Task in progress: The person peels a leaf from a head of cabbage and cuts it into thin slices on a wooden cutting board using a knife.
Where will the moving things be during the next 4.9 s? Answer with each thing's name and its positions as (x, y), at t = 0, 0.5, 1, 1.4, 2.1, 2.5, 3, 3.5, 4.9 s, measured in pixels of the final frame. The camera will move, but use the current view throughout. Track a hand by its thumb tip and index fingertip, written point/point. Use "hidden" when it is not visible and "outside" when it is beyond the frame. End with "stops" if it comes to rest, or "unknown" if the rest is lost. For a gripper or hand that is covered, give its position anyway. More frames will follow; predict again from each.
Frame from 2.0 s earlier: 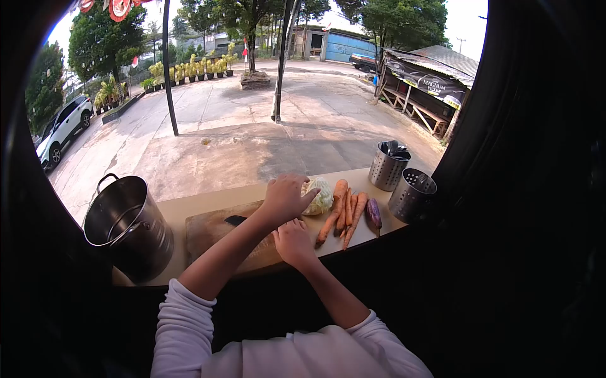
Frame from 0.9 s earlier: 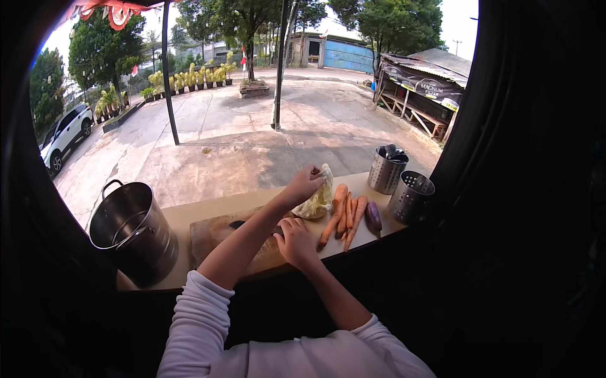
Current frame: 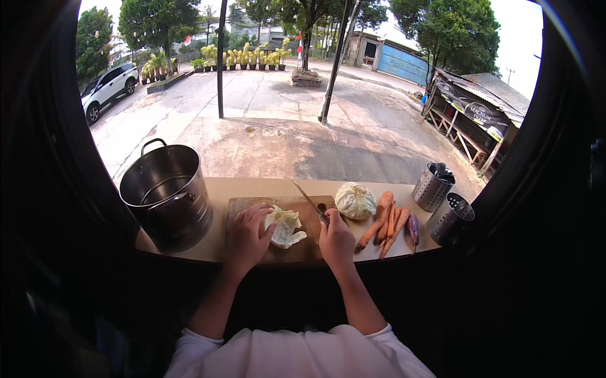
kitchen knife: (312, 202) (318, 203) (316, 201) (316, 200) (316, 199) (320, 201) (306, 205) (299, 218) (299, 225)
cabbage leaf: (284, 227) (292, 227) (298, 225) (279, 223) (280, 219) (285, 225) (290, 230) (298, 223) (301, 222)
left hand: (274, 226)/(269, 211) (277, 219)/(293, 196) (281, 238)/(293, 223) (276, 224)/(277, 201) (298, 240)/(291, 225) (298, 241)/(287, 226) (284, 227)/(280, 210) stops
right hand: (324, 223)/(329, 214) (326, 222)/(331, 212) (325, 221)/(329, 212) (326, 221)/(330, 213) (325, 220)/(329, 212) (321, 221)/(326, 214) (306, 229)/(311, 219) (309, 238)/(307, 217) (316, 246)/(309, 230)

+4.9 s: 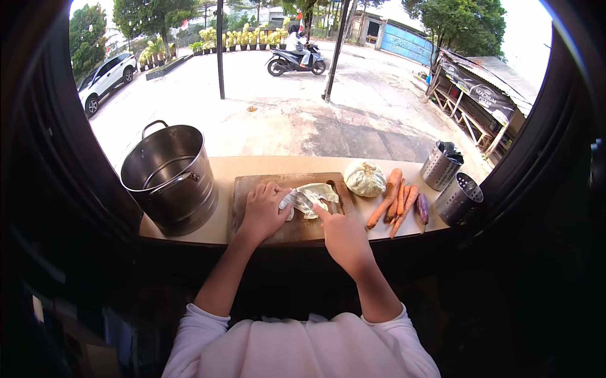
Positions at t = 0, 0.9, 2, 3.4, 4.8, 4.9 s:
kitchen knife: (309, 202) (331, 232) (346, 173) (339, 175) (314, 202) (313, 206)
cabbage leaf: (311, 199) (311, 201) (318, 199) (290, 205) (304, 206) (305, 207)
left hand: (290, 206)/(290, 190) (289, 206)/(289, 191) (310, 198)/(304, 186) (304, 188)/(287, 193) (305, 215)/(300, 197) (306, 216)/(301, 198)
right hand: (326, 224)/(319, 208) (348, 256)/(343, 235) (342, 190)/(342, 185) (336, 194)/(336, 186) (327, 227)/(321, 205) (326, 229)/(319, 208)

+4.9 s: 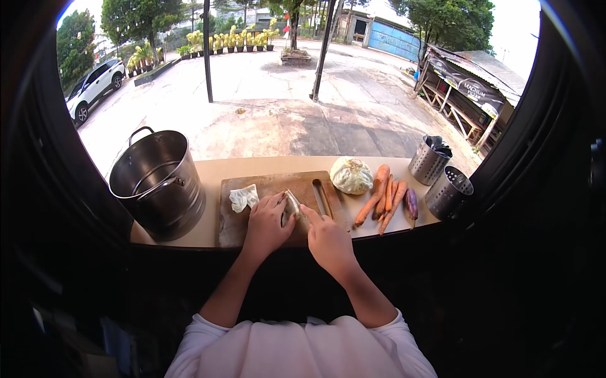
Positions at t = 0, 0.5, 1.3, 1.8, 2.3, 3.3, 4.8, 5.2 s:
kitchen knife: (298, 206) (295, 203) (297, 203) (296, 198) (299, 197) (299, 204) (290, 194) (295, 199)

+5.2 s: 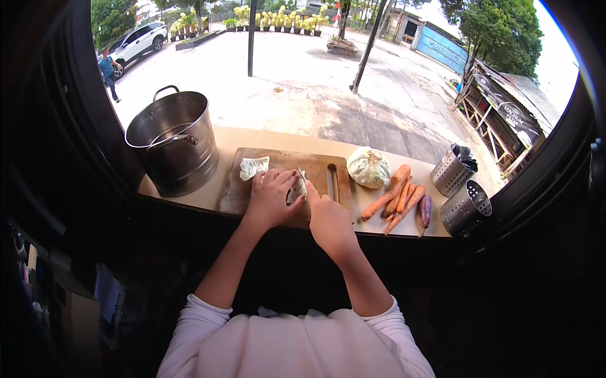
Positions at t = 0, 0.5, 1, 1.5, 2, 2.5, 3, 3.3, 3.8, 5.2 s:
kitchen knife: (303, 178) (310, 190) (309, 189) (320, 187) (308, 182) (309, 184) (304, 183) (303, 184) (301, 179) (305, 182)
right hand: (318, 210)/(313, 184) (329, 229)/(322, 201) (325, 225)/(317, 200) (332, 223)/(328, 196) (323, 211)/(317, 190) (321, 217)/(317, 192) (316, 217)/(313, 192) (311, 217)/(309, 191) (313, 211)/(307, 185) (320, 216)/(313, 189)

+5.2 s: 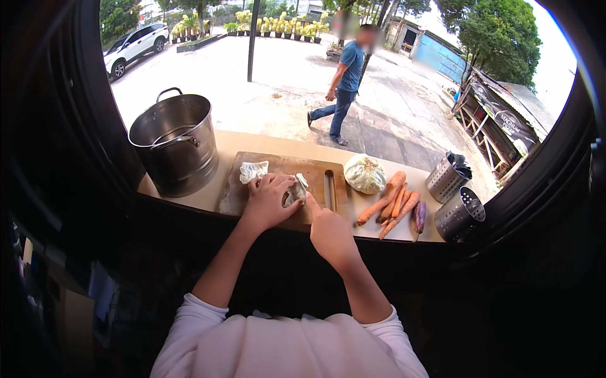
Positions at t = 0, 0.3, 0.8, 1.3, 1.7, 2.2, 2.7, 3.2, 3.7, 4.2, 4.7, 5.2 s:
kitchen knife: (303, 186) (304, 189) (304, 190) (300, 191) (301, 186) (302, 186) (313, 188) (326, 185) (305, 187) (300, 186) stops
left hand: (299, 203)/(292, 184) (299, 203)/(292, 184) (298, 202)/(292, 184) (299, 202)/(290, 184) (299, 203)/(290, 173) (303, 201)/(296, 171) (307, 204)/(294, 171) (306, 201)/(296, 175) (297, 199)/(292, 181) stops
right hand: (317, 220)/(311, 193) (320, 223)/(313, 196) (320, 225)/(313, 198) (316, 223)/(307, 197) (315, 216)/(308, 193) (316, 218)/(308, 194) (322, 205)/(321, 189) (330, 203)/(330, 180) (315, 218)/(312, 195) (311, 220)/(306, 195) (308, 223)/(304, 196) (311, 216)/(306, 194)

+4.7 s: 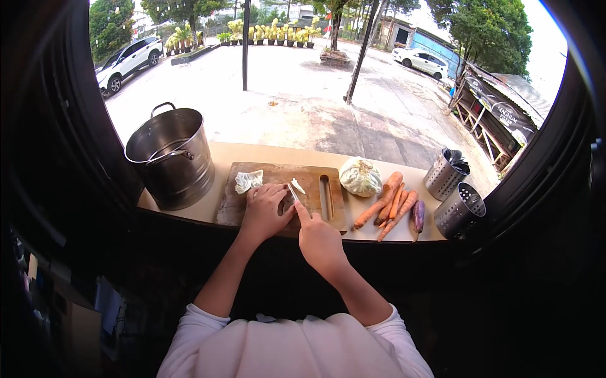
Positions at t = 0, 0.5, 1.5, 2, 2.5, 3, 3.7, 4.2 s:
kitchen knife: (294, 194) (292, 191) (295, 193) (296, 193) (297, 197) (294, 195) (295, 198) (300, 206)
right hand: (304, 229)/(299, 203) (306, 223)/(301, 201) (308, 224)/(303, 201) (307, 222)/(302, 200) (310, 231)/(307, 205) (306, 227)/(299, 204) (312, 233)/(307, 210) (319, 245)/(316, 221)

